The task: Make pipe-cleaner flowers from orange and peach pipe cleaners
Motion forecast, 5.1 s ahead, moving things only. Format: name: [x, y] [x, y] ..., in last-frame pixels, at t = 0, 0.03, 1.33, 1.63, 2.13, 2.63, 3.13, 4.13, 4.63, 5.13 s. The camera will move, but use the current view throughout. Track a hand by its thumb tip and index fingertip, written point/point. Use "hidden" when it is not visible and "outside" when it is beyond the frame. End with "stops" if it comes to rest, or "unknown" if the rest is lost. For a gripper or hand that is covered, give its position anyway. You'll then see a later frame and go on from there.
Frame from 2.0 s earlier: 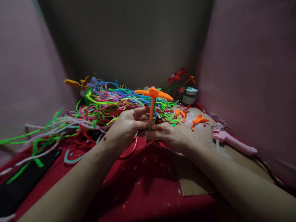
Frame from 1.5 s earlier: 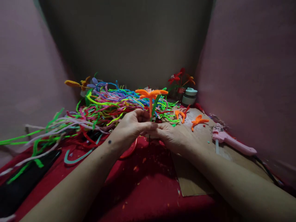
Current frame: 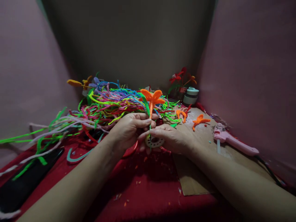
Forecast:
orange pipe-cleaner flower with green leaf: [152, 101] [153, 101] [148, 104] [153, 108] [165, 117] stops
tape roll with white perforated core: [154, 141] [155, 141] hidden hidden hidden hidden hidden hidden [166, 141] hidden
scissors with red and yellow handles: [132, 148] [132, 148] [132, 148] [132, 148] [132, 148] [132, 148] [132, 148] [130, 140] [113, 148] [125, 179]
left hand: [156, 123]/[156, 122] [156, 123]/[156, 123] [154, 124]/[152, 126] [157, 128]/[153, 132] [129, 138]/[126, 139] [124, 142]/[123, 144] [128, 133]/[129, 134] [125, 146]/[126, 142] [121, 161]/[121, 155] [129, 204]/[136, 208]
right hand: [149, 132]/[140, 143] [149, 133]/[140, 142] [150, 136]/[158, 146] unknown

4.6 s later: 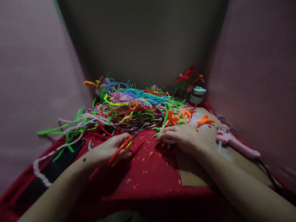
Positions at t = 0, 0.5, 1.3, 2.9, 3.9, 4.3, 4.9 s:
scissors with red and yellow handles: [127, 144] [138, 168] [146, 161] [126, 146] [118, 149] stops
left hand: [131, 154]/[131, 149] [139, 186]/[143, 189] [153, 172]/[150, 170] [132, 142]/[135, 135] [154, 137]/[158, 134] [158, 142]/[162, 139] [166, 143]/[164, 147]
right hand: [166, 138]/[161, 143] [161, 137]/[160, 141] [161, 138]/[163, 142] [164, 136]/[159, 139] [165, 137]/[161, 140] [165, 140]/[162, 144] [170, 136]/[165, 139]

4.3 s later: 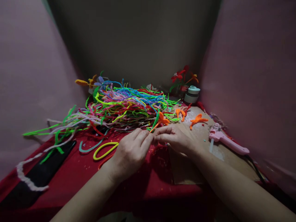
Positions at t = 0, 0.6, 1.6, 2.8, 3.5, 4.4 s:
orange pipe-cleaner flower with green leaf: [160, 120] [160, 120] [160, 120] [171, 89] [155, 100] [160, 103]
tape roll with white perforated core: hidden [165, 138] hidden [181, 148] stops
left hand: [150, 142]/[154, 139] [158, 142]/[156, 147] [145, 135]/[144, 138] [160, 121]/[161, 127] [160, 115]/[154, 109] [157, 122]/[163, 118]
right hand: [156, 140]/[153, 144] [161, 136]/[156, 138] [158, 133]/[157, 134] [161, 112]/[163, 116] [150, 124]/[151, 124] [152, 124]/[150, 120]

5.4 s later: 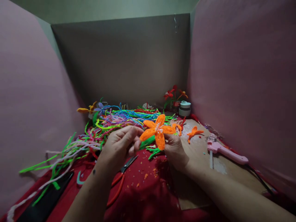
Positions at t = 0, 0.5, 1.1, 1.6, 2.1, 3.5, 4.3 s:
orange pipe-cleaner flower with green leaf: [158, 131] [158, 132] [156, 133] [156, 131] [168, 116] [155, 113] [144, 107]
left hand: [138, 129]/[142, 136] [152, 139]/[148, 148] [127, 125]/[123, 127] [127, 124]/[123, 124] [147, 133]/[144, 135] [150, 137]/[149, 141] [149, 135]/[147, 138]
right hand: [156, 138]/[152, 136] [154, 142]/[149, 140] [156, 139]/[152, 138] [157, 139]/[156, 140] [158, 132]/[161, 134] [169, 120]/[164, 128] [166, 122]/[159, 132]

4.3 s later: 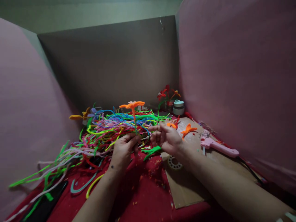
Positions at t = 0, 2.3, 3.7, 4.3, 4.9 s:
orange pipe-cleaner flower with green leaf: [133, 110] [181, 113] [175, 115] stops
left hand: [141, 137]/[140, 140] [174, 120]/[175, 122] [152, 144]/[153, 145] [151, 146]/[152, 149] [151, 146]/[151, 149]
right hand: [157, 122]/[151, 133] [139, 211]/[145, 207] [151, 132]/[155, 141] [166, 122]/[169, 123] [167, 122]/[170, 122]

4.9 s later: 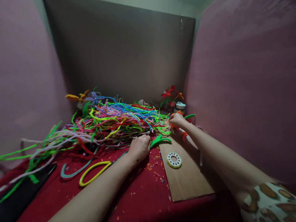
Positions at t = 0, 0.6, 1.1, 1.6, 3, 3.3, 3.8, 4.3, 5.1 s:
left hand: [150, 141]/[150, 144] [150, 142]/[149, 144] [150, 142]/[150, 144] [150, 142]/[150, 144] [148, 134]/[149, 137] [133, 119]/[134, 122] [130, 131]/[130, 133] [132, 134]/[131, 137] [145, 138]/[143, 139]
right hand: [168, 121]/[170, 122] [169, 123]/[171, 122] [170, 121]/[170, 121] [164, 122]/[167, 122] [175, 116]/[173, 118] [146, 141]/[143, 143] [139, 170]/[140, 175] [139, 169]/[140, 174] [144, 146]/[143, 148]

